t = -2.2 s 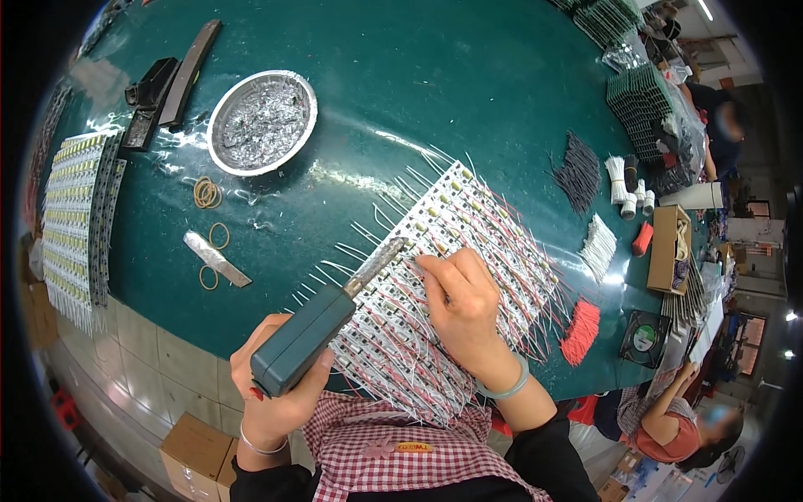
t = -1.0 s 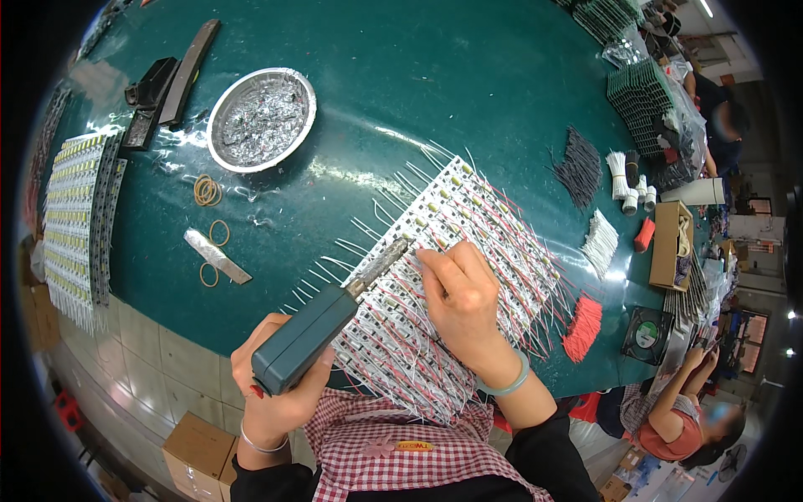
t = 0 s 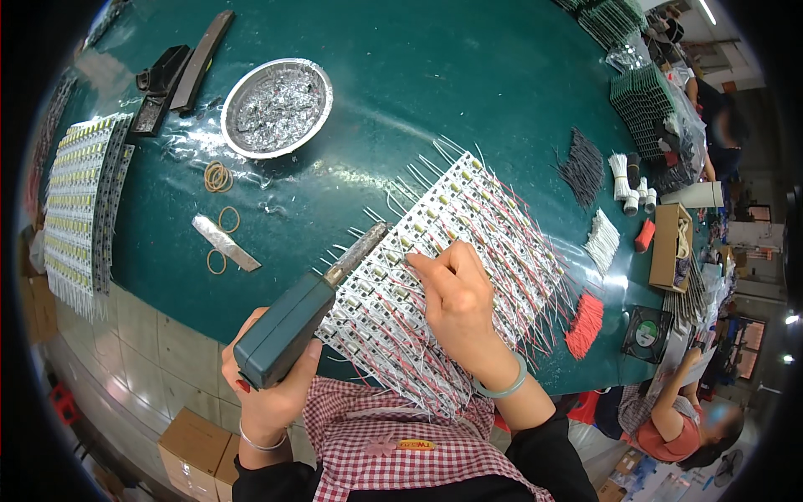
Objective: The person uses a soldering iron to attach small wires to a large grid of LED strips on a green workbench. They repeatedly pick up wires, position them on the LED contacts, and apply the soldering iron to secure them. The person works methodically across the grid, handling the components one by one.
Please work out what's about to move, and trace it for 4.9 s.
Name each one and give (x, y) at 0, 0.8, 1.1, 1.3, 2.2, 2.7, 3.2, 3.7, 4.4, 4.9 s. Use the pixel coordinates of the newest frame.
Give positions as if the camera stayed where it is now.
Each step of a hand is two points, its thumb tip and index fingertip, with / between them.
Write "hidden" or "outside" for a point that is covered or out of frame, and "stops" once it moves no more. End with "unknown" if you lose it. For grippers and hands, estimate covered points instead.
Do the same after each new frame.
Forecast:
green soldering iron: (300, 314) (316, 324) (326, 325) (319, 324) (321, 327) (329, 328) (312, 329) (293, 327) (310, 340) (317, 343)
short white wires: (404, 256) (411, 258) (413, 257) (414, 258) (413, 257) (412, 256) (412, 256) (448, 282) (403, 270) (402, 269)
left hand: (313, 344)/(295, 318) (325, 351)/(310, 330) (331, 352)/(318, 333) (328, 349)/(314, 330) (327, 353)/(315, 332) (332, 353)/(321, 337) (320, 357)/(309, 337) (308, 358)/(290, 332) (319, 365)/(303, 344) (321, 367)/(307, 351)

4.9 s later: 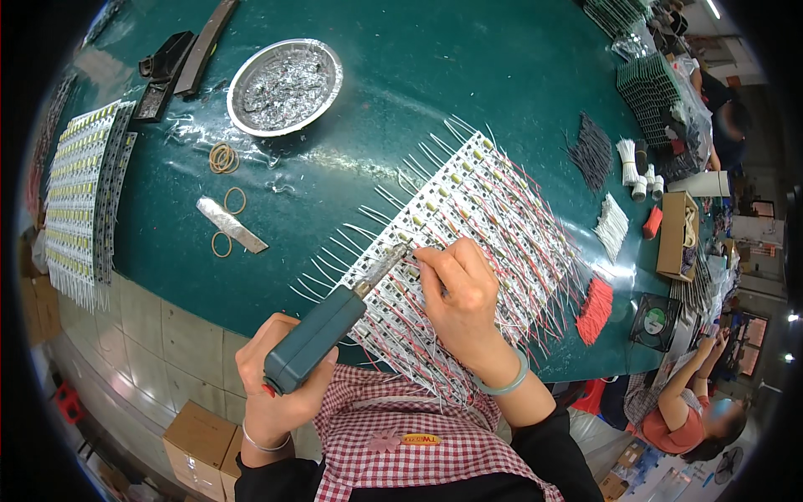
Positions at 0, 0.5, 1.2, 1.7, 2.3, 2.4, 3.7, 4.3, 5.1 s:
green soldering iron: (326, 326) (308, 327) (294, 330) (288, 334) (299, 338) (303, 338) (304, 340) (254, 322) (246, 334)
short white wires: (413, 250) (413, 249) (455, 286) (393, 261) (402, 263) (402, 263) (402, 264) (518, 265) (600, 234)
left hand: (330, 351)/(316, 335) (319, 355)/(304, 334) (307, 359)/(290, 335) (304, 363)/(286, 339) (311, 363)/(293, 343) (313, 362)/(297, 343) (315, 364)/(298, 345) (280, 344)/(259, 322) (271, 359)/(243, 330)
right hand: (426, 264)/(423, 254) (426, 264)/(425, 255) (465, 302)/(467, 288) (407, 279)/(403, 265) (413, 279)/(410, 270) (416, 277)/(412, 268) (414, 277)/(412, 268) (520, 277)/(525, 272) (602, 236)/(604, 236)

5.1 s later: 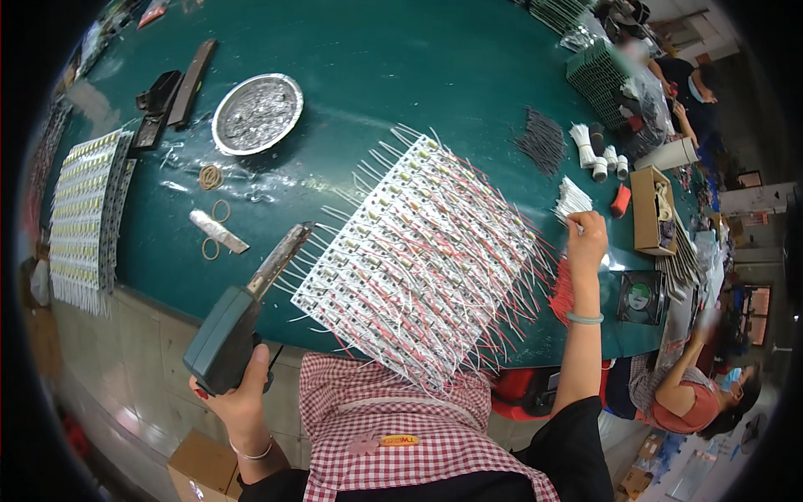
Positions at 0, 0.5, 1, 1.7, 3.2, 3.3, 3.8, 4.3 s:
green soldering iron: (233, 326) (230, 321) (227, 329) (230, 335) (241, 340) (243, 339) (266, 345) (263, 341)
short black wires: hidden hidden hidden (532, 141) (346, 277) (357, 270) (357, 276) (354, 267)
left hand: (256, 349)/(231, 323) (254, 341)/(234, 321) (251, 352)/(226, 330) (256, 357)/(230, 334) (266, 363)/(244, 345) (268, 363)/(246, 344) (286, 372)/(265, 348) (284, 367)/(264, 343)
right hand: (570, 220)/(572, 220) (549, 170)/(551, 165) (538, 152)/(540, 150) (544, 150)/(538, 140) (371, 292)/(353, 275) (380, 288)/(365, 272) (375, 291)/(364, 276) (370, 284)/(360, 266)

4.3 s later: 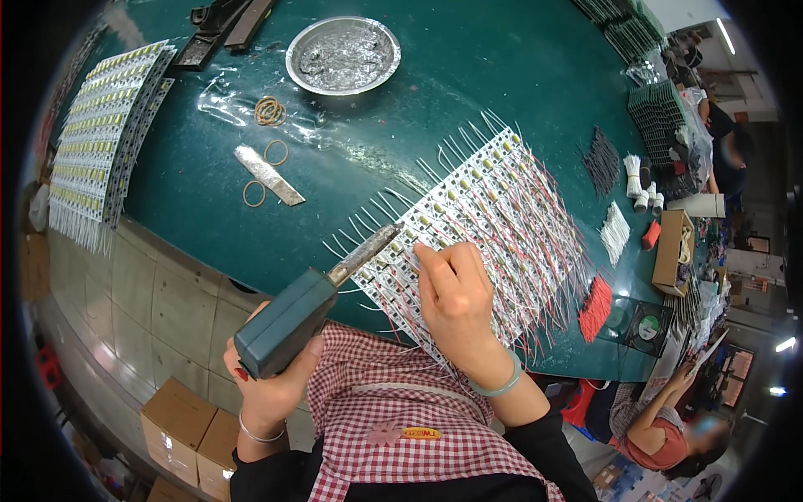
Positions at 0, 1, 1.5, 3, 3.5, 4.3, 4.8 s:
green soldering iron: (297, 310) (320, 315) (311, 310) (314, 326) (329, 319) (315, 324) (327, 319)
left hand: (319, 343)/(298, 312) (329, 342)/(313, 320) (323, 338)/(311, 312) (325, 347)/(311, 330) (332, 344)/(320, 326) (326, 346)/(311, 325) (333, 350)/(315, 319)

